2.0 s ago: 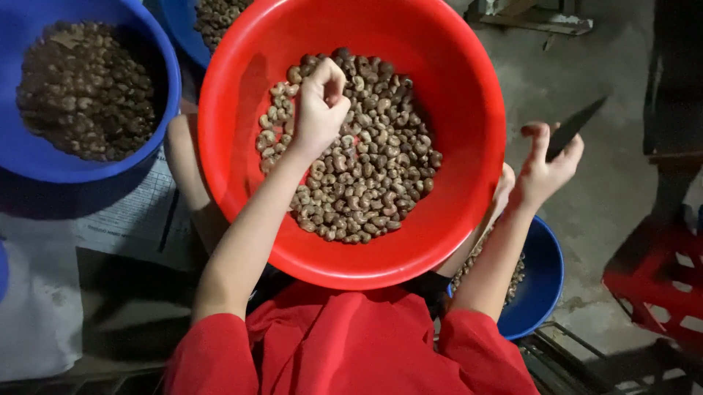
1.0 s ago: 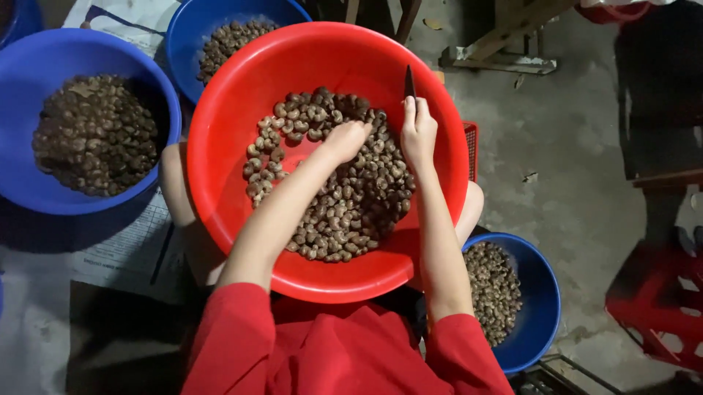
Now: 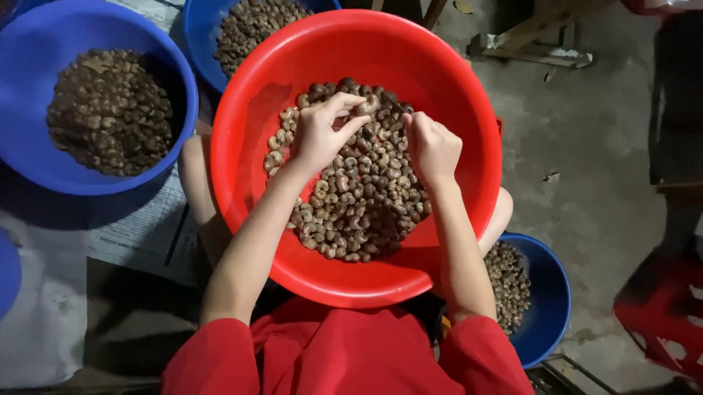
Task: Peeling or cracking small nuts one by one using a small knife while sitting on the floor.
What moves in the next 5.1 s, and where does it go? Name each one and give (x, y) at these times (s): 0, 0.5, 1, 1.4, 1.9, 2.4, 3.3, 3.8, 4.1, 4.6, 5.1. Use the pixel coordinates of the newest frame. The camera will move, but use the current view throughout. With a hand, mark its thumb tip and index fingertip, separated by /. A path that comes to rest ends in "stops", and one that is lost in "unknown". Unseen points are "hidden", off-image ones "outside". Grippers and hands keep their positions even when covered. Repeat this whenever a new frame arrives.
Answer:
brown cashew nut: (367, 106) (370, 108) (373, 111) (390, 127) (389, 125) (375, 101) (387, 132) (385, 118) (373, 114) (388, 125) (374, 106)
left hand: (366, 117)/(363, 99) (369, 117)/(365, 102) (370, 120)/(369, 102) (387, 137)/(388, 116) (385, 134)/(385, 120) (371, 108)/(372, 96) (389, 137)/(388, 120) (389, 130)/(393, 115) (381, 126)/(374, 117) (381, 136)/(380, 117) (369, 113)/(372, 106)
right hand: (405, 116)/(415, 126) (405, 118)/(408, 126) (410, 117)/(415, 128) (403, 121)/(401, 122) (394, 125)/(396, 118) (403, 125)/(405, 124) (400, 132)/(391, 124) (398, 124)/(399, 123) (414, 123)/(405, 117) (394, 128)/(396, 119) (412, 118)/(406, 114)

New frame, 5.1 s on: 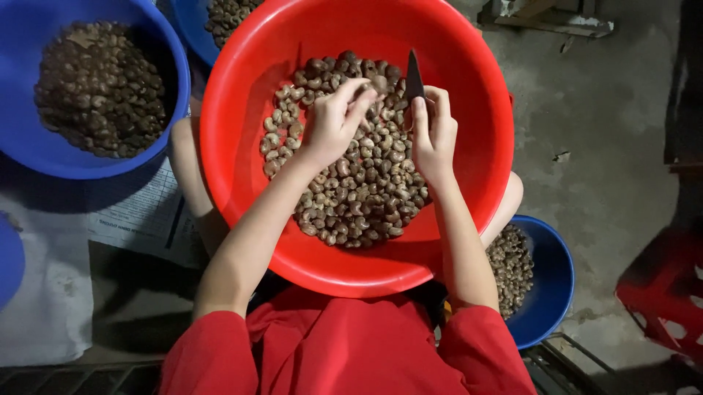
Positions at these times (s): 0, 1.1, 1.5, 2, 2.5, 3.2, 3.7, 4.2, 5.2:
small dark knife: (415, 84) (422, 88) (425, 98) (413, 97) (423, 86) (571, 123) (408, 95) (410, 89) (418, 95)
brown cashew nut: (378, 84) (394, 108) (398, 112) (380, 90) (396, 112) hidden hidden hidden hidden
brown cashew nut: hidden hidden hidden hidden hidden hidden (374, 88) (381, 88) (389, 114)
left hand: (372, 92)/(377, 84) (392, 117)/(398, 93) (389, 127)/(390, 114) (380, 98)/(382, 91) (395, 120)/(396, 104) (340, 163)/(343, 165) (374, 91)/(375, 87) (379, 96)/(386, 91) (386, 127)/(384, 104)
right hand: (420, 98)/(413, 93) (407, 106)/(410, 97) (401, 114)/(408, 100) (415, 106)/(411, 105) (404, 105)/(407, 96) (550, 115)/(570, 125) (411, 107)/(410, 105) (417, 105)/(417, 102) (405, 114)/(407, 107)

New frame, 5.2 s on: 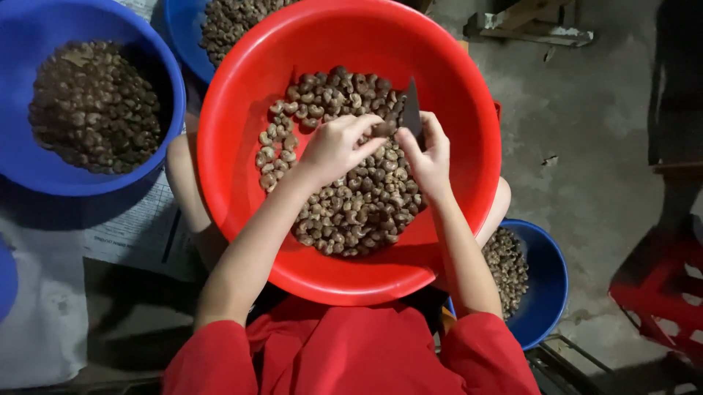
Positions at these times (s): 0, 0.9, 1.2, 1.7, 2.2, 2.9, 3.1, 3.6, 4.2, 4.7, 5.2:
small dark knife: (412, 110) (397, 120) (406, 112) (415, 112) (396, 123) (428, 100) (419, 121) (405, 112) (546, 124) (502, 91) (392, 115)
brown cashew nut: (384, 128) (373, 109) (377, 113) (394, 127) (376, 118) (393, 128) (384, 119) (386, 129) hidden hidden hidden
left hand: (382, 141)/(379, 119) (374, 117)/(374, 100) (377, 119)/(377, 102) (395, 139)/(397, 120) (379, 127)/(377, 111) (388, 131)/(387, 128) (384, 132)/(377, 123) (390, 139)/(387, 126) (382, 156)/(382, 148) (396, 157)/(397, 155) (375, 115)/(375, 103)
right hand: (400, 128)/(402, 122) (410, 133)/(413, 126) (414, 122)/(413, 126) (401, 131)/(405, 128) (406, 132)/(403, 129) (434, 113)/(421, 124) (419, 131)/(417, 132) (410, 124)/(410, 129) (510, 124)/(525, 125) (475, 101)/(498, 95) (402, 126)/(402, 123)

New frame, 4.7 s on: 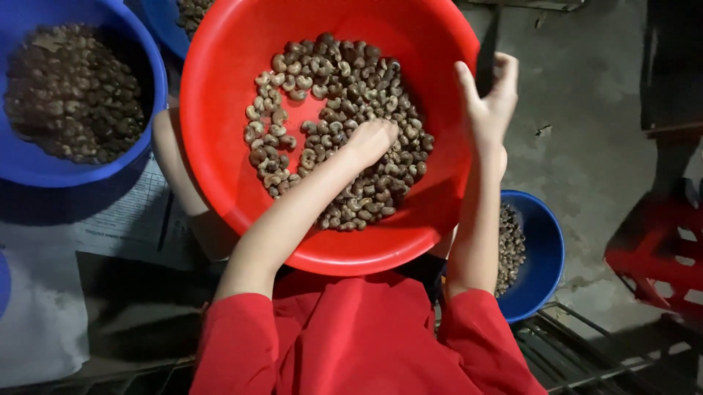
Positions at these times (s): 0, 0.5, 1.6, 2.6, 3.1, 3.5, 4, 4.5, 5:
small dark knife: (488, 55) (374, 87) (396, 81) (398, 85) (381, 88) (410, 84) (552, 92) (489, 37) (471, 41)
brown cashew nut: hidden (357, 84) (369, 99) (372, 110) (369, 100) (392, 116) hidden hidden hidden
left hand: (385, 135)/(385, 132) (355, 88)/(356, 74) (369, 107)/(370, 89) (374, 121)/(372, 101) (367, 110)/(369, 97) (388, 125)/(385, 110) (326, 102)/(322, 103) (348, 85)/(336, 51) (352, 127)/(353, 134)
right hand: (461, 67)/(484, 59) (385, 98)/(385, 96) (380, 103)/(385, 95) (384, 106)/(389, 101) (391, 102)/(391, 102) (409, 98)/(405, 100) (528, 92)/(536, 97) (463, 46)/(477, 35) (458, 54)/(464, 47)

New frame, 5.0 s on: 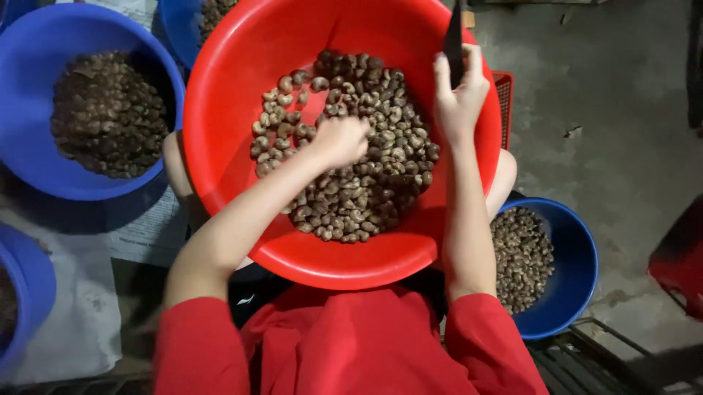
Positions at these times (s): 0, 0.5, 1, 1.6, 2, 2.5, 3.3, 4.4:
small dark knife: (454, 46) (443, 52) (395, 69) (360, 92) (366, 97) (390, 75) (379, 96) (382, 80)
brown cashew nut: hidden hidden (357, 64) (338, 83) (337, 81) (363, 107) (333, 93) (348, 98)
left hand: (351, 134)/(353, 141) (370, 73)/(368, 72) (354, 77)/(358, 52) (335, 91)/(336, 80) (334, 86)/(332, 75) (357, 113)/(355, 96) (333, 102)/(329, 82) (354, 108)/(353, 96)
right hand: (441, 59)/(448, 52) (433, 67)/(441, 62) (398, 82)/(398, 78) (369, 101)/(369, 94) (373, 102)/(373, 98) (381, 94)/(375, 92) (385, 100)/(384, 104) (383, 98)/(379, 96)

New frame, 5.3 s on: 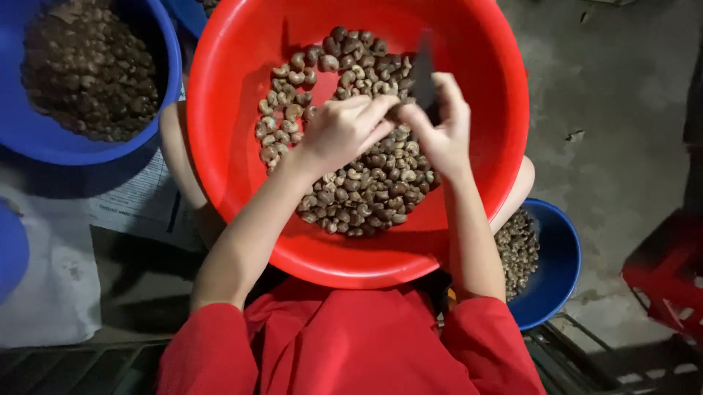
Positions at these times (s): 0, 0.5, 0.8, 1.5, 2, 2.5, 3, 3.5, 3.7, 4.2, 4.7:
small dark knife: (423, 77) (595, 101) (578, 83) (413, 85) (420, 94) (431, 85) (424, 94) (426, 97) (428, 90) (430, 94) (430, 84)
brown cashew nut: hidden hidden hidden (382, 80) (386, 80) (408, 108) (399, 89) (397, 86) (400, 89) (403, 88) (406, 109)
left hand: (387, 114)/(391, 96) (371, 145)/(381, 138) (376, 144)/(377, 142) (382, 89)/(381, 69) (387, 87)/(388, 70) (406, 117)/(407, 97) (396, 108)/(394, 91) (393, 102)/(392, 88) (395, 102)/(401, 95) (398, 103)/(404, 102) (398, 117)/(397, 97)
right hand: (404, 112)/(417, 82) (558, 93)/(584, 105) (552, 83)/(554, 96) (423, 102)/(427, 98) (423, 109)/(424, 106) (422, 108)/(419, 102) (426, 110)/(423, 103) (427, 113)/(429, 105) (432, 104)/(424, 102) (432, 108)/(427, 107) (432, 100)/(419, 107)

